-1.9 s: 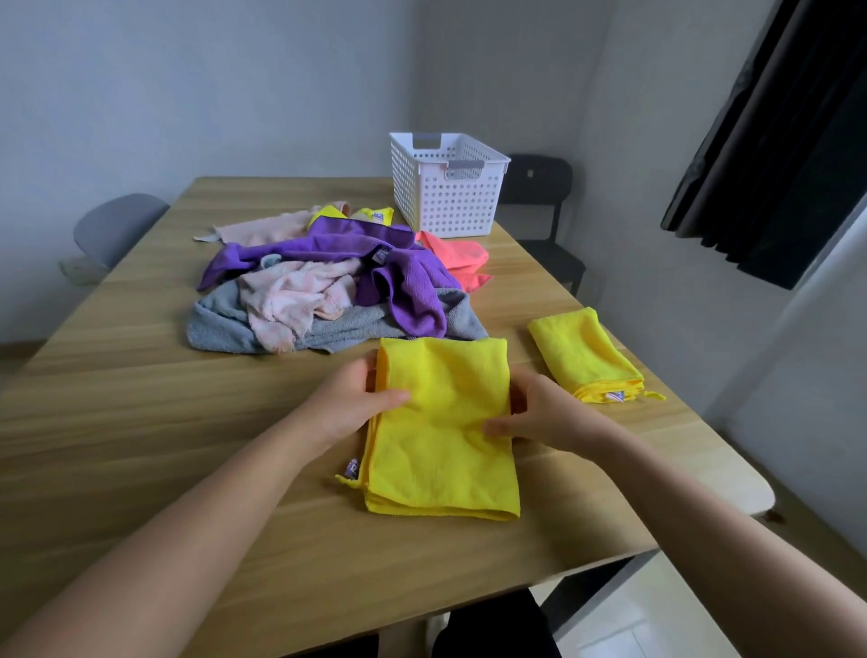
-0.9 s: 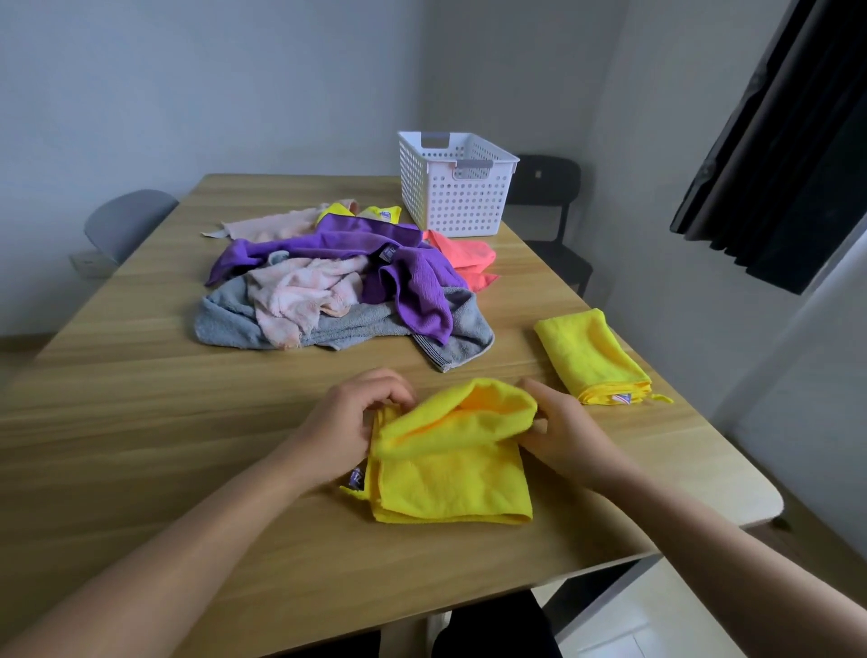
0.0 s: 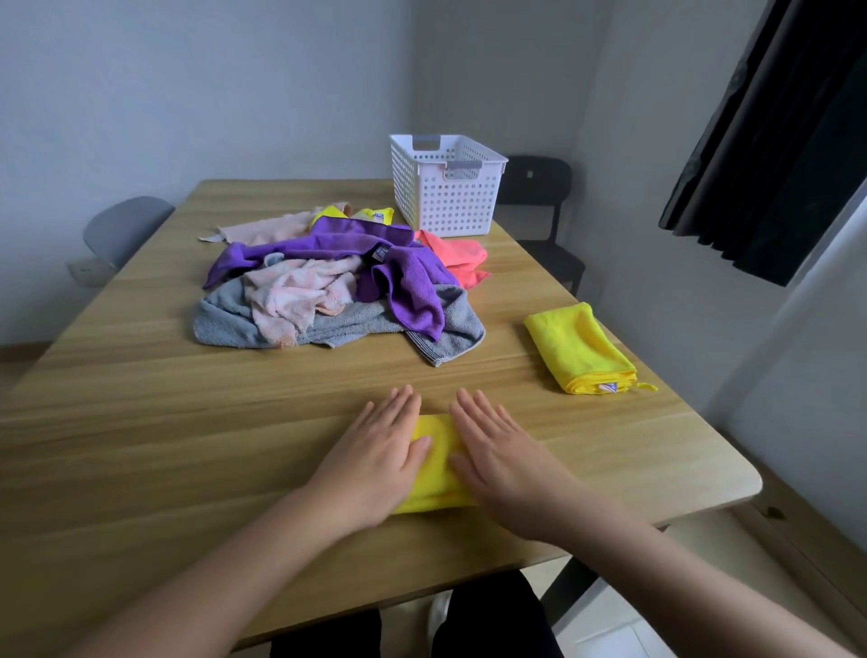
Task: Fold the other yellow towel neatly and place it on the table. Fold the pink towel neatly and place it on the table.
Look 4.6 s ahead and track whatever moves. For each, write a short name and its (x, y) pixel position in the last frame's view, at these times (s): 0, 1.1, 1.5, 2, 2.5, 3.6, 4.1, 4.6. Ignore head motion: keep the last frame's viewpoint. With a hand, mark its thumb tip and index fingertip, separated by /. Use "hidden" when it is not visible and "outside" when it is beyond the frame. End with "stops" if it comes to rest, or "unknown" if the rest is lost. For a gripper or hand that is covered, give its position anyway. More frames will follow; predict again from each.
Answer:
yellow towel: (436, 464) (481, 440) (492, 435) (523, 386) (522, 349) (522, 360) stops
coral pink towel: (457, 258) (457, 258) (457, 258) (457, 258) (457, 258) (457, 258) (436, 253) (470, 198)
left hand: (437, 436)/(421, 381) (482, 410)/(430, 392) (543, 447)/(513, 378) (563, 379)/(537, 335) (555, 342)/(533, 307) (425, 281)/(412, 257) (423, 288)/(405, 258) (420, 247)/(395, 243)
right hand: (443, 448)/(446, 394) (504, 407)/(495, 355) (571, 349)/(565, 313) (568, 345)/(565, 315) (568, 336)/(560, 311) (473, 267)/(468, 248) (461, 260)/(452, 258) (510, 159)/(494, 149)

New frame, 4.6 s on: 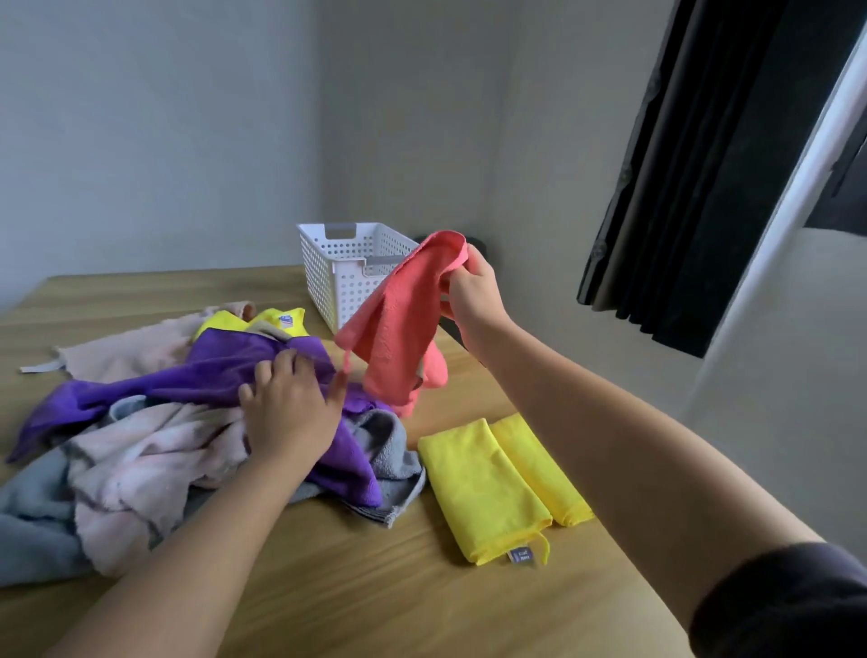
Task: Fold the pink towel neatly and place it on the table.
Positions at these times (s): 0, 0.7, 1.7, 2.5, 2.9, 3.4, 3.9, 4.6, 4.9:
coral pink towel: (402, 319) (400, 537) (374, 629) (387, 479) (416, 521) (434, 615) (455, 555) (475, 500) (489, 521)
left hand: (342, 377)/(307, 372) (332, 568)/(370, 551) (236, 569)/(231, 537) (377, 643)/outside (310, 562)/(308, 503) (354, 616)/(331, 605) (275, 413)/(270, 455) (286, 382)/(294, 378) (288, 419)/(309, 397)
right hand: (446, 271)/(426, 260) (471, 410)/(461, 420) (446, 494)/(432, 525) (476, 296)/(444, 310) (527, 373)/(504, 381) (543, 513)/(537, 508) (605, 426)/(587, 440) (656, 408)/(652, 396) (673, 394)/(663, 388)

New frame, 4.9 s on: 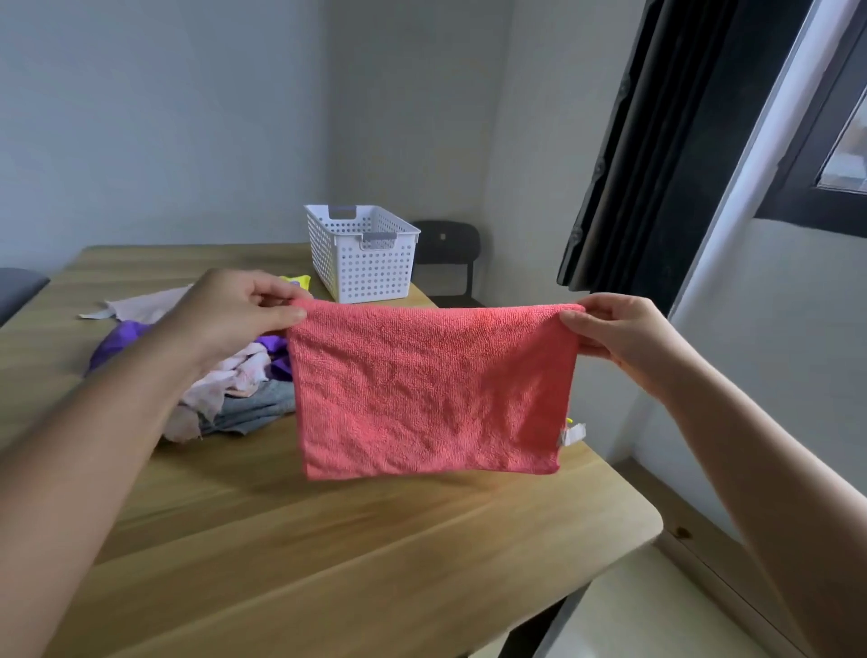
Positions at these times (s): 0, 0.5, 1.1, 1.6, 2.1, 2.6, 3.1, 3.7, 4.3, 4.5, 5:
coral pink towel: (431, 391) (428, 338) (391, 531) (395, 536) (400, 522) (401, 519) (404, 517) (423, 466) (418, 414) (408, 439) (443, 430)
left hand: (302, 321)/(316, 305) (293, 246)/(300, 259) (301, 455)/(283, 441) (309, 629)/(317, 581) (288, 538)/(295, 519) (308, 546)/(318, 534) (290, 545)/(287, 539) (296, 368)/(299, 355) (294, 306)/(304, 327) (312, 313)/(302, 330) (443, 343)/(446, 362)
right hand: (558, 316)/(555, 314) (577, 266)/(573, 291) (496, 441)/(509, 444) (498, 656)/(466, 570) (516, 562)/(505, 557) (519, 558)/(502, 528) (532, 534)/(540, 533) (599, 374)/(594, 381) (574, 353)/(574, 364) (532, 354)/(534, 366) (459, 343)/(456, 350)

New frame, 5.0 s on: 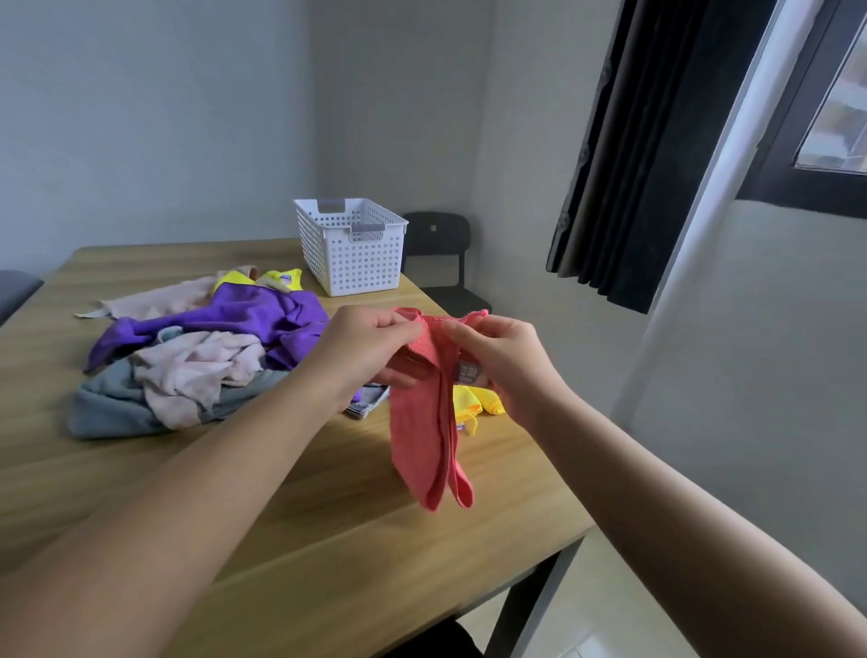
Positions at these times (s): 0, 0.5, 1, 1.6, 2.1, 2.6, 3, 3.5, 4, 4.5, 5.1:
coral pink towel: (427, 404) (412, 423) (423, 424) (433, 432) (417, 436) (423, 440) (419, 444) (417, 471) (397, 452) (363, 461) (357, 426)
left hand: (425, 324)/(428, 342) (424, 336)/(400, 317) (434, 343)/(406, 352) (376, 375)/(368, 363) (375, 401)/(384, 398) (380, 397)/(401, 389) (372, 422)/(389, 394) (361, 445)/(370, 443) (359, 443)/(365, 420) (355, 416)/(360, 400) (331, 372)/(338, 357)
right hand: (439, 323)/(437, 330) (441, 327)/(429, 346) (455, 329)/(433, 371) (434, 399)/(433, 393) (445, 392)/(442, 389) (451, 419)/(442, 411) (448, 424)/(442, 417) (447, 431)/(448, 435) (426, 453)/(435, 414) (383, 473)/(371, 432) (353, 453)/(351, 411)

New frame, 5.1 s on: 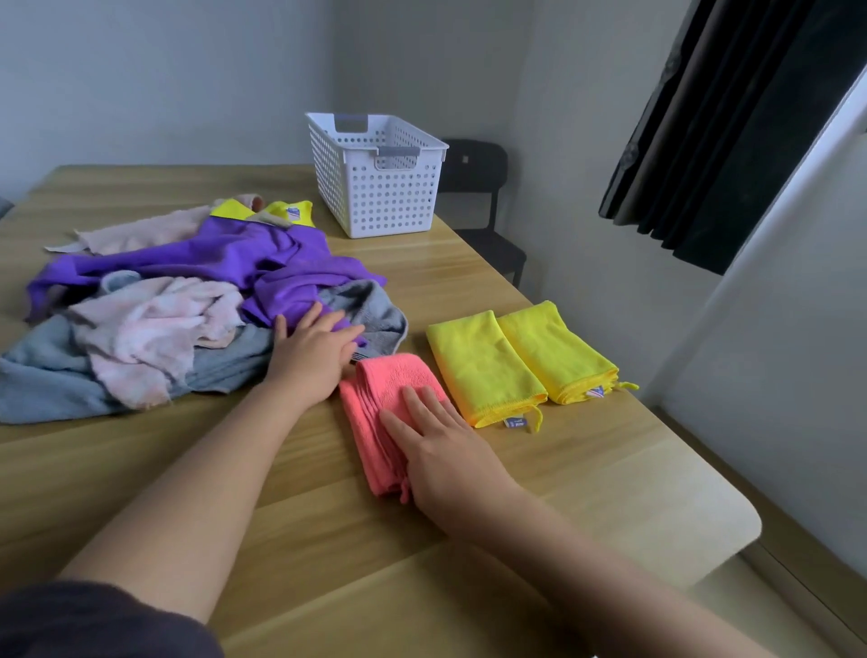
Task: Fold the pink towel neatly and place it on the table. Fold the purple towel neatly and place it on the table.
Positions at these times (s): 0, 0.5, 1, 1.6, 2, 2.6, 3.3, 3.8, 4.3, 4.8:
coral pink towel: (390, 418) (380, 357) (392, 346) (363, 341) (355, 363) stops
purple towel: (305, 292) (305, 292) (305, 292) (305, 292) (285, 269) (267, 212) (365, 430) (397, 447) (392, 464) (407, 469)
left hand: (354, 339)/(363, 319) (314, 331)/(325, 306) (349, 353)/(360, 326) (309, 352)/(334, 327) (270, 286)/(268, 252) (252, 217)/(254, 194) (322, 262)/(347, 272) (344, 354)/(351, 373) (339, 372)/(321, 382) (423, 453)/(376, 413)
right hand: (386, 457)/(382, 396) (379, 409)/(369, 358) (388, 398)/(382, 359) (389, 380)/(384, 340) (350, 296)/(340, 282) (319, 220)/(318, 202) (433, 324)/(431, 323) (482, 322)/(441, 325) (466, 349)/(450, 354) (464, 350)/(450, 346)

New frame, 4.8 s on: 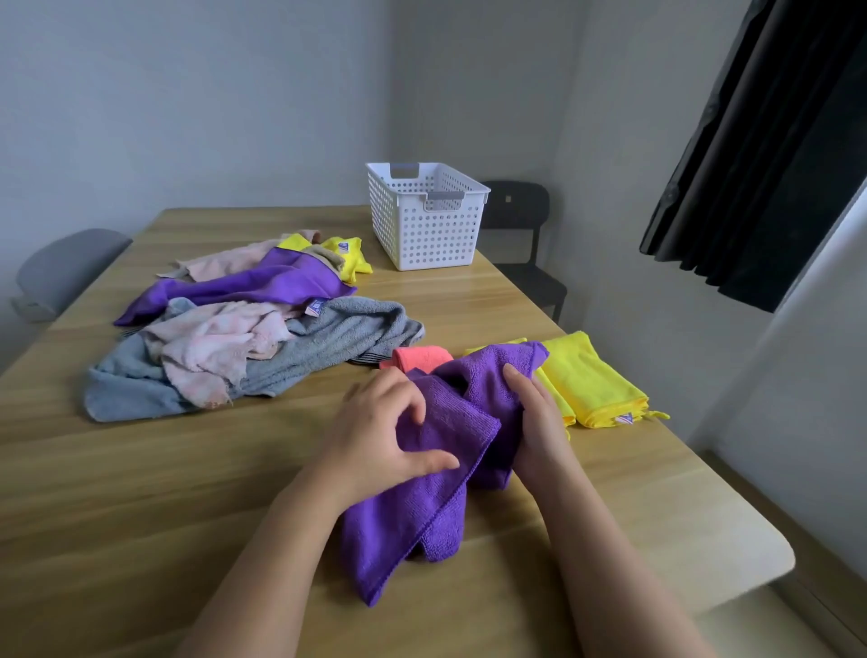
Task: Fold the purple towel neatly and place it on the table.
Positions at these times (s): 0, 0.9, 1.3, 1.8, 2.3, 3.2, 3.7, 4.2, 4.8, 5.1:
purple towel: (440, 448) (426, 446) (469, 419) (469, 373) (463, 351) (469, 380) (487, 358) (494, 325) (478, 361) (479, 431)
left hand: (455, 454)/(417, 418) (365, 385)/(381, 330) (439, 338)/(448, 337) (436, 192)/(468, 212) (421, 180)/(454, 197) (360, 233)/(351, 258) (355, 249)/(350, 245) (343, 216)/(339, 213) (312, 232)/(323, 270) (354, 329)/(368, 331)
right hand: (496, 368)/(483, 365) (479, 361)/(463, 360) (489, 267)/(481, 261) (567, 300)/(508, 348) (521, 346)/(485, 373) (610, 304)/(571, 301) (648, 267)/(640, 279) (683, 242)/(688, 267) (607, 301)/(595, 273) (570, 371)/(561, 330)

